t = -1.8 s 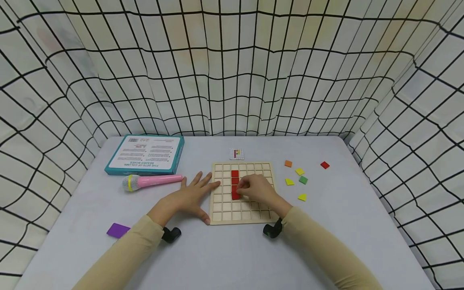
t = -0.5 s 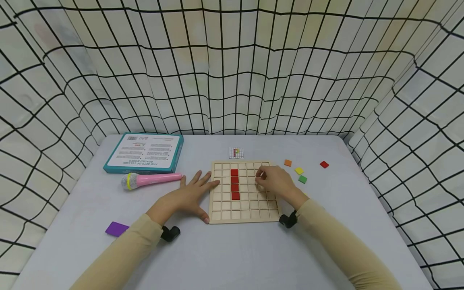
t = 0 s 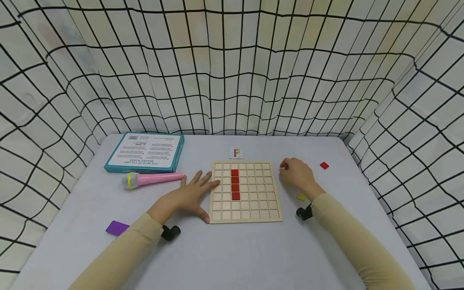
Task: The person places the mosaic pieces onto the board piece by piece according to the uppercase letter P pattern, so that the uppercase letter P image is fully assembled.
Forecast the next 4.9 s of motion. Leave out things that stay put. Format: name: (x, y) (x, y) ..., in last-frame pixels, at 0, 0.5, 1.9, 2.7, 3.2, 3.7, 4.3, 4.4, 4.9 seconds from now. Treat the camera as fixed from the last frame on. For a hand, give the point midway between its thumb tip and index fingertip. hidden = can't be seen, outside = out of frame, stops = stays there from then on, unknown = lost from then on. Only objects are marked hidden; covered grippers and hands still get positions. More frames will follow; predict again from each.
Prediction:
red square tile: (324, 165) hidden (307, 172) (279, 181) (261, 188) (244, 196) (236, 204) stops
right hand: (271, 169) (292, 164) (297, 167) (272, 177) (254, 182) (237, 190) (229, 199) (229, 199) (232, 195)

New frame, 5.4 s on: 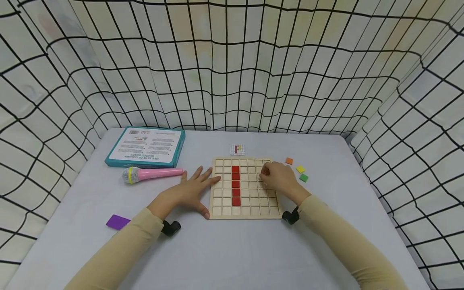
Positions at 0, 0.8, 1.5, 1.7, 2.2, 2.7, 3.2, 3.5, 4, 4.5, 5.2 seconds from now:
orange square tile: (289, 160) (288, 161) (276, 162) (270, 164) (258, 164) (246, 169) stops
green square tile: (304, 177) (304, 177) (304, 177) (304, 177) (304, 177) (304, 177) (304, 177) (304, 177) (303, 177) (301, 176) (316, 183)
right hand: (253, 175) (277, 160) (267, 163) (261, 163) (246, 166) (236, 168) (235, 169) (245, 167) (270, 170) (289, 177) (307, 184)

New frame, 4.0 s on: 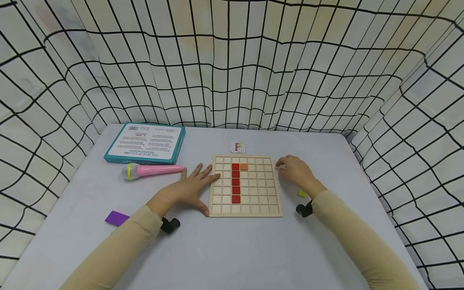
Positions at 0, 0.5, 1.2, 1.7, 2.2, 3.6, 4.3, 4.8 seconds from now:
green square tile: (303, 175) (302, 175) (316, 181) (300, 179) (285, 176) (245, 180) stops
right hand: (270, 168) (289, 175) (308, 182) (294, 177) (279, 174) (238, 177) (250, 172) (275, 172)

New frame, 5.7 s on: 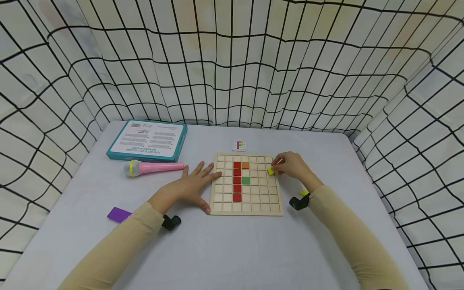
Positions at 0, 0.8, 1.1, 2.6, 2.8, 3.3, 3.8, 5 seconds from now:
yellow triangular tile: (271, 172) (253, 165) stops
yellow square tile: (304, 166) (304, 166) (304, 166) hidden (303, 166) (299, 167) (289, 167) (259, 172)
right hand: (263, 167) (247, 161) (246, 163) (294, 163) (296, 165) (292, 167) (281, 168) (251, 172)

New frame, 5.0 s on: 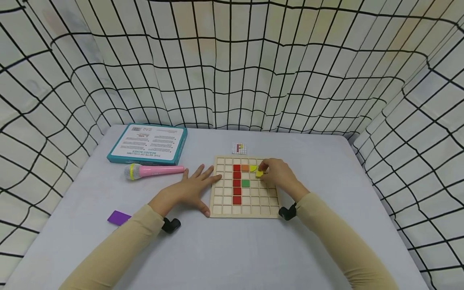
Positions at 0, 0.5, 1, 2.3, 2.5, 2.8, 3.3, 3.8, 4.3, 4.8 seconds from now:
yellow triangular tile: hidden hidden hidden (303, 195) (302, 194) (301, 194) (288, 186) (266, 181) (253, 183) (254, 184)
right hand: (251, 174) (246, 175) (249, 172) (292, 190) (292, 195) (292, 195) (278, 187) (255, 182) (244, 183) (246, 184)

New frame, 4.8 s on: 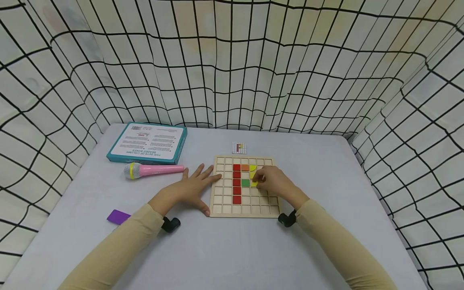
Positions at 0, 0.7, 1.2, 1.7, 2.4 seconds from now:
right hand: (246, 183) (251, 176) (256, 175) (246, 182) (245, 180)

